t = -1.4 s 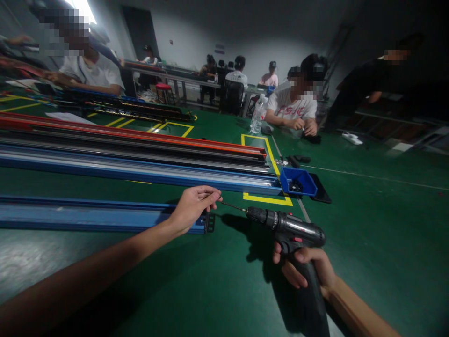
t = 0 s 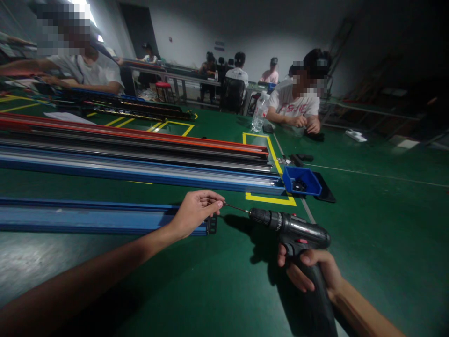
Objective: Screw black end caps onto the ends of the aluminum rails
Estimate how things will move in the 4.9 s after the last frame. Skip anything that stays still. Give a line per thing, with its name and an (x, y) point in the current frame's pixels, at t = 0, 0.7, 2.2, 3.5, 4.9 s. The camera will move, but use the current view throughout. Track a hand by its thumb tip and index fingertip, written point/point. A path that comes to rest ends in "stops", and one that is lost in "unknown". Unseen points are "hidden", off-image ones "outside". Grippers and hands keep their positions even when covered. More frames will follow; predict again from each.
black cordless drill: (298, 243) (301, 242) (287, 232) (286, 232) (284, 229)
blue aluminum rail with black end cap: (102, 217) (102, 217) (108, 216) (110, 217) (113, 217)
left hand: (224, 205)/(224, 201) (218, 192)/(219, 187) (214, 204)/(205, 213) stops
right hand: (301, 259)/(282, 253) (305, 257)/(286, 251) (288, 246)/(272, 244) (284, 242)/(275, 246) (283, 239)/(275, 243)

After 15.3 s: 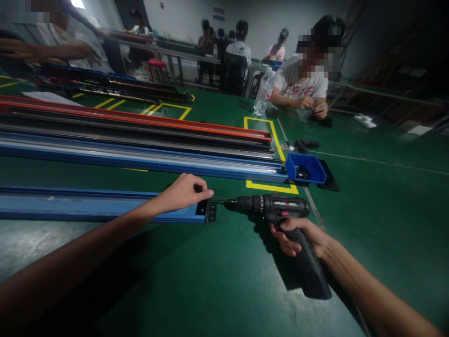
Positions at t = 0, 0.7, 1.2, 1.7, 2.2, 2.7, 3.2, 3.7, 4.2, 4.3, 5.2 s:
blue aluminum rail with black end cap: (102, 205) (102, 204) (101, 205) (101, 205) (95, 204) (95, 205) (91, 205) (88, 204) (90, 204) (90, 204) (86, 204)

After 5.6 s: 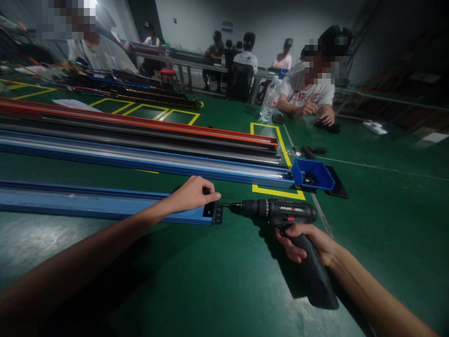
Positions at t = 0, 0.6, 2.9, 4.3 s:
black cordless drill: (291, 222) (293, 223) (358, 276) (369, 272)
blue aluminum rail with black end cap: (105, 202) (103, 202) (99, 204) (125, 207)
left hand: (221, 196)/(211, 202) (221, 192)/(212, 200) (163, 220)/(164, 196) (209, 238)/(212, 199)
right hand: (287, 232)/(280, 236) (289, 234)/(274, 233) (384, 295)/(368, 246) unknown

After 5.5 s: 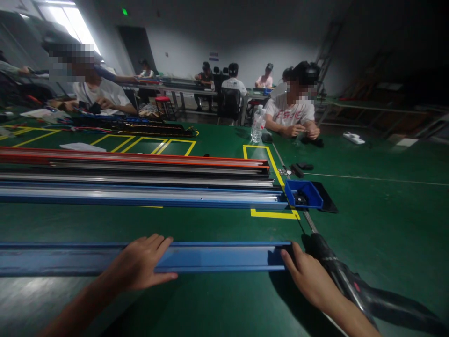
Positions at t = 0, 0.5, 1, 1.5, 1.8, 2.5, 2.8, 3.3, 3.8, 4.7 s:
blue aluminum rail with black end cap: (165, 257) (165, 264) (153, 263) (160, 263) stops
blue aluminum rail with silver channel: (147, 197) (147, 197) (147, 197) (149, 197) (152, 198) (152, 206) (150, 209) (149, 214) (148, 219) (148, 220)
left hand: (173, 270)/(172, 243) (173, 277)/(174, 247) (150, 225)/(151, 211) (128, 203)/(129, 199) (125, 203)/(126, 201) unknown
right hand: (284, 249)/(285, 254) (288, 255)/(288, 251) (292, 245)/(293, 246) (285, 208)/(283, 201) (286, 207)/(282, 207) (289, 212)/(285, 216) (291, 216)/(287, 220) (293, 219)/(288, 223) (293, 224)/(287, 226) (273, 189)/(269, 187)

